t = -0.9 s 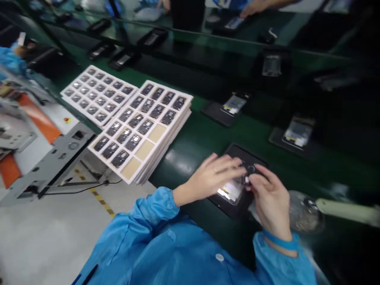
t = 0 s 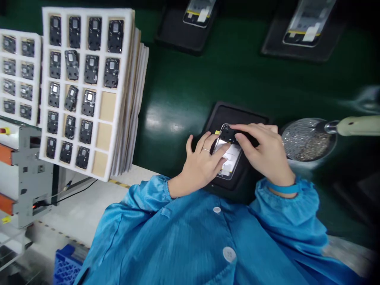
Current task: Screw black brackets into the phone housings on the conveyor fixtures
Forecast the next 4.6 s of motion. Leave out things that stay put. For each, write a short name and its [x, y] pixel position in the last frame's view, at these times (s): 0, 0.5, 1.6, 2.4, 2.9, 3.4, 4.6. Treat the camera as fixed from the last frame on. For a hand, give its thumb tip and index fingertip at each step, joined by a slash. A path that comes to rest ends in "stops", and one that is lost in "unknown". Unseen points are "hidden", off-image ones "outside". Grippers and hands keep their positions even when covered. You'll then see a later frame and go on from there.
black plastic bracket: [230, 134] [233, 133] [235, 133] [235, 133] [236, 132] stops
left hand: [225, 160]/[228, 146] [227, 159]/[230, 144] [233, 167]/[228, 141] [234, 165]/[227, 141] [233, 164]/[228, 141] [239, 167]/[235, 140] [229, 136]/[234, 126]
right hand: [236, 136]/[229, 129] [241, 136]/[235, 128] [242, 138]/[241, 126] [243, 134]/[239, 119] [244, 134]/[247, 116] [245, 134]/[251, 116] [241, 147]/[241, 132]

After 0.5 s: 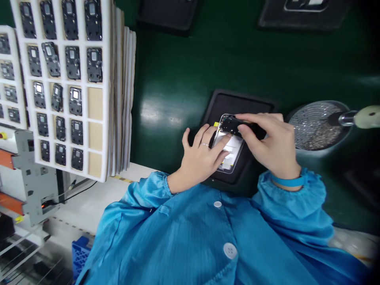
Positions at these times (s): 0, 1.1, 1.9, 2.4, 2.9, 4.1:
left hand: [227, 152]/[230, 137] [233, 161]/[228, 134] [234, 159]/[227, 134] [233, 157]/[227, 133] [239, 161]/[235, 132] [228, 128]/[233, 117]
right hand: [241, 128]/[234, 119] [243, 129]/[241, 117] [243, 125]/[239, 109] [244, 126]/[247, 105] [245, 125]/[251, 104] [241, 139]/[241, 123]

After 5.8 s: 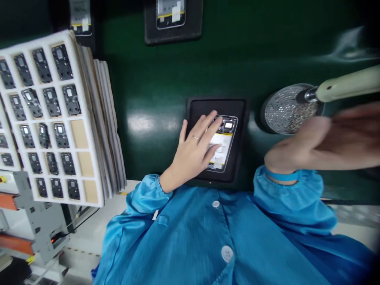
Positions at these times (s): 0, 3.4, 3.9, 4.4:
pale green electric screwdriver: [350, 85] hidden [279, 111] [379, 100]
black fixture with phone housing: [216, 140] [223, 133] [216, 138] [213, 37]
black plastic bracket: [226, 124] [226, 124] [226, 124] outside
left hand: [217, 144]/[220, 118] [239, 153]/[238, 130] [225, 182]/[230, 156] [197, 89]/[226, 70]

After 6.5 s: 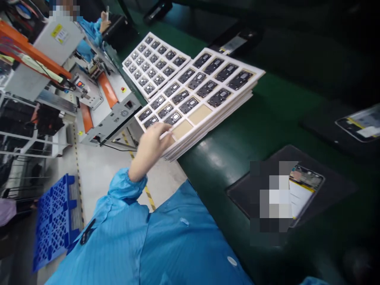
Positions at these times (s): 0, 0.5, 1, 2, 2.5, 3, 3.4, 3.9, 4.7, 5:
black fixture with phone housing: [292, 194] [292, 194] [292, 194] [295, 202] [299, 203] stops
black plastic bracket: [164, 133] [158, 131] [204, 147] [332, 200] [312, 190] [314, 191] stops
left hand: [174, 138]/[177, 134] [156, 134]/[158, 129] [194, 145]/[199, 139] [270, 186]/[302, 180] [290, 217]/[301, 196] [293, 219]/[302, 197] [295, 221]/[304, 197] [294, 220]/[304, 197] [296, 221]/[303, 196] [298, 221]/[303, 196]

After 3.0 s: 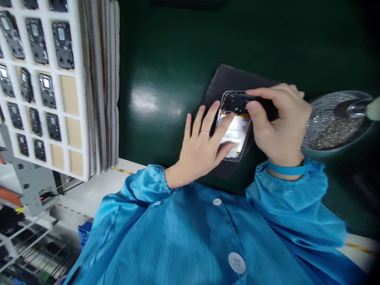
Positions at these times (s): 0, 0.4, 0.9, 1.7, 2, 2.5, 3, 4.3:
black fixture with phone housing: [234, 123] [233, 123] [233, 123] [233, 123] [233, 123] [233, 123] [230, 125] [227, 128]
left hand: [236, 144]/[232, 116] [237, 145]/[233, 115] [237, 144]/[233, 115] [239, 144]/[232, 114] [240, 143]/[232, 114] [240, 145]/[233, 115] [250, 152]/[246, 114] [226, 110]/[231, 97]
right hand: [251, 104]/[245, 97] [253, 104]/[247, 97] [254, 102]/[248, 95] [253, 103]/[246, 95] [252, 102]/[247, 94] [252, 102]/[248, 94] [252, 101]/[249, 93] [245, 114]/[239, 96]

